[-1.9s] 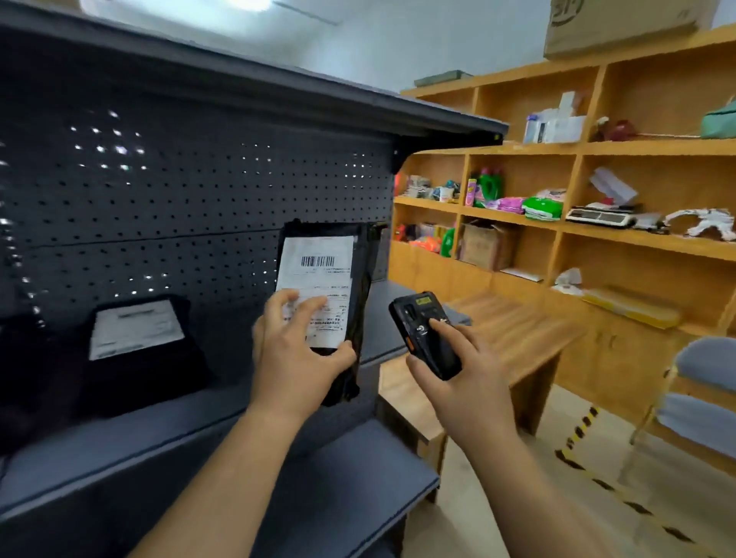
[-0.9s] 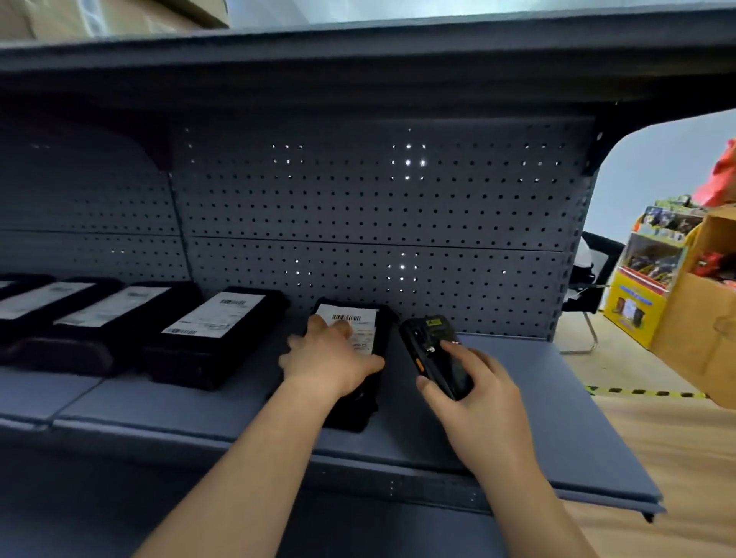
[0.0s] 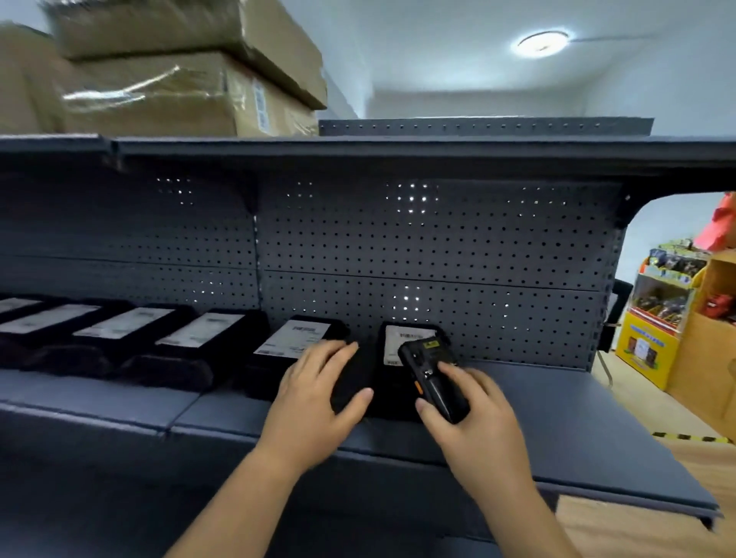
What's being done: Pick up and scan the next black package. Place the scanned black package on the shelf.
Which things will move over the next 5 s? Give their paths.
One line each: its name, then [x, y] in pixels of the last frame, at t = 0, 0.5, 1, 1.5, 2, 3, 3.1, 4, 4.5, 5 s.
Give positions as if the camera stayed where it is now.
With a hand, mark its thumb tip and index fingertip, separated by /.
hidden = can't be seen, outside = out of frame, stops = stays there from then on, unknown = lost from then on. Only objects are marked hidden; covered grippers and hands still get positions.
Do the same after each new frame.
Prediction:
black handheld barcode scanner: [434, 376] outside outside outside outside outside outside outside outside outside
left hand: [368, 387]/[355, 345] outside outside outside outside outside outside outside outside outside
right hand: [419, 402]/[436, 363] outside outside outside outside outside outside outside outside outside

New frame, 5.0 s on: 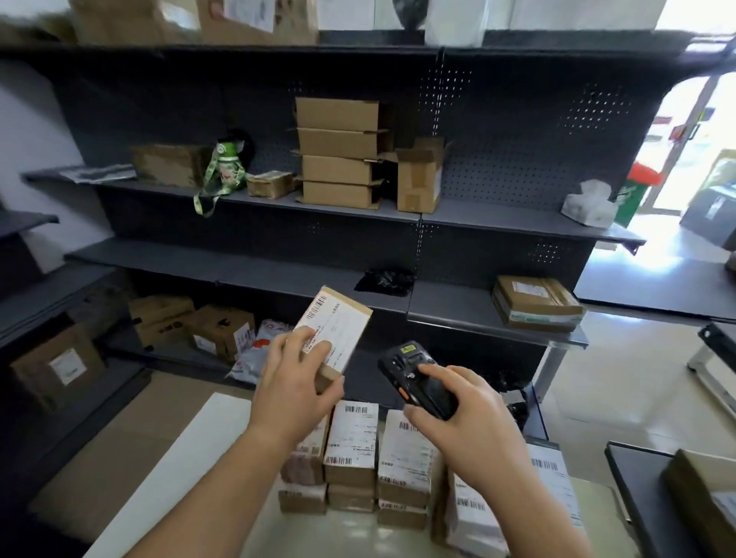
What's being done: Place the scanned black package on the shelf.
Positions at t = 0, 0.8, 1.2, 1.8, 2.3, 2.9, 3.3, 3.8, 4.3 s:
black handheld barcode scanner: [417, 379] [421, 339] [424, 352] [431, 378] [410, 392] outside hidden hidden hidden
small cardboard box with white label: [330, 334] [335, 285] [325, 300] [315, 316] [303, 332] [214, 463] outside hidden outside
left hand: [338, 381]/[326, 350] [332, 350]/[325, 315] [321, 369]/[314, 332] [314, 390]/[308, 351] [299, 409]/[292, 369] outside/[158, 546] outside unknown
right hand: [407, 407]/[417, 364] [415, 373]/[411, 306] [423, 384]/[408, 318] [436, 414]/[419, 355] [415, 429]/[396, 366] outside unknown

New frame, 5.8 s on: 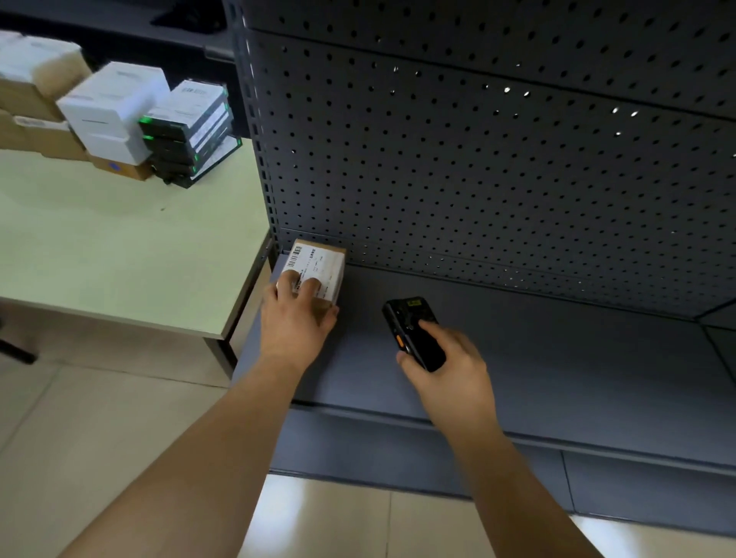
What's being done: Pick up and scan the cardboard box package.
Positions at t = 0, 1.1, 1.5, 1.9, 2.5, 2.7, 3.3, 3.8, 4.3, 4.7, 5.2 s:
black handheld barcode scanner: [415, 331] outside hidden hidden outside outside outside outside outside outside hidden

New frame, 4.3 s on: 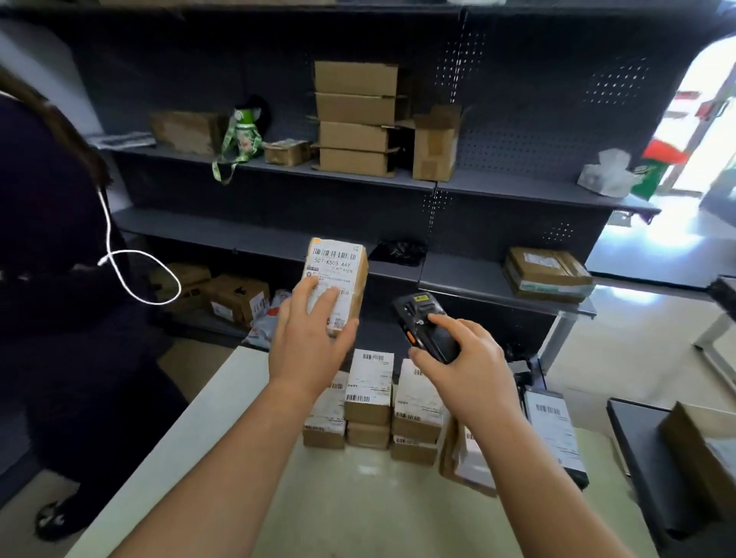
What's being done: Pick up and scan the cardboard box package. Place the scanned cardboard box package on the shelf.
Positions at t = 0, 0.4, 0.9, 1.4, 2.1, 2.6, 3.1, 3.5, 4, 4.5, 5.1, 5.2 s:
black handheld barcode scanner: [427, 327] [445, 310] [422, 393] [468, 426] [443, 460] [454, 526] outside hidden hidden hidden outside outside
taped cardboard box with white label: [333, 284] [327, 249] [290, 261] [313, 268] [304, 286] [302, 308] [271, 426] outside hidden hidden outside outside
left hand: [351, 320]/[334, 292] [346, 307]/[323, 268] [310, 336]/[283, 291] [340, 346]/[311, 300] [327, 366]/[300, 317] [326, 397]/[298, 347] outside/[263, 484] unknown
right hand: [414, 348]/[429, 314] [422, 345]/[451, 288] [399, 449]/[428, 347] [463, 500]/[463, 383] [438, 535]/[440, 412] outside/[454, 467] outside unknown

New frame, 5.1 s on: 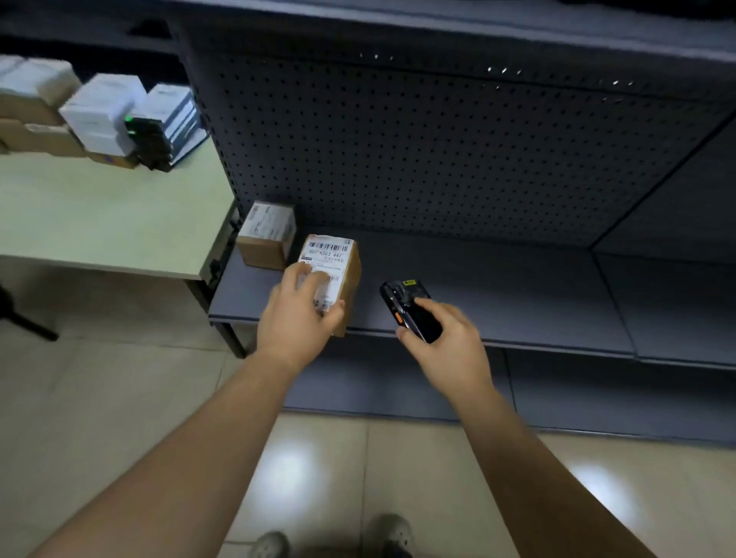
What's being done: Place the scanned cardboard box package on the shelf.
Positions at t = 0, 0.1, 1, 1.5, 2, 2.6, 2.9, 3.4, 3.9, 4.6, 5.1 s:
black handheld barcode scanner: [411, 309] [413, 301] [410, 276] [402, 282] [70, 326] outside outside outside outside outside outside
taped cardboard box with white label: [329, 280] [331, 276] [332, 236] stops
left hand: [337, 301]/[322, 277] [342, 293]/[327, 273] [345, 253]/[330, 237] [327, 260]/[312, 242] outside outside outside outside outside outside outside
right hand: [400, 328]/[415, 301] [404, 319]/[418, 294] [404, 290]/[414, 269] [391, 302]/[403, 274] [35, 378]/[90, 297] outside outside outside outside outside outside

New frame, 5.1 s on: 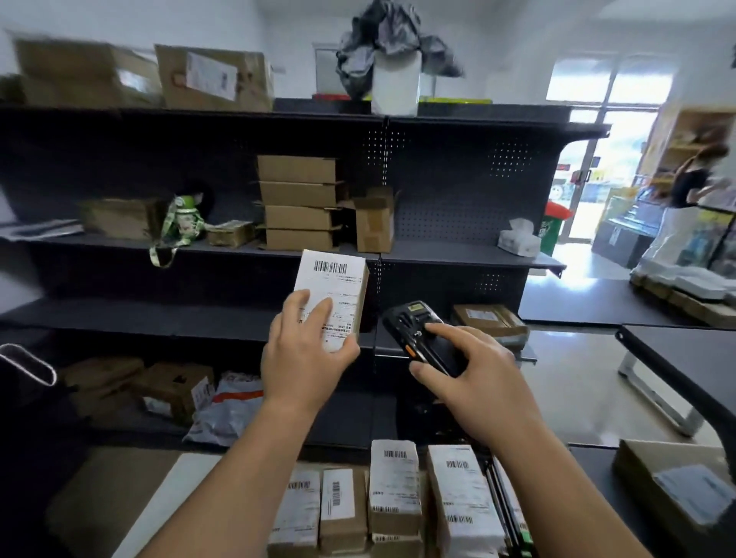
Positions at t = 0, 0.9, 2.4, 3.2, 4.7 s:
black handheld barcode scanner: [424, 337] [413, 346] hidden hidden outside
cardboard box with full white label: [330, 299] [323, 294] hidden outside outside
right hand: [414, 365]/[425, 321] [409, 378]/[410, 326] unknown

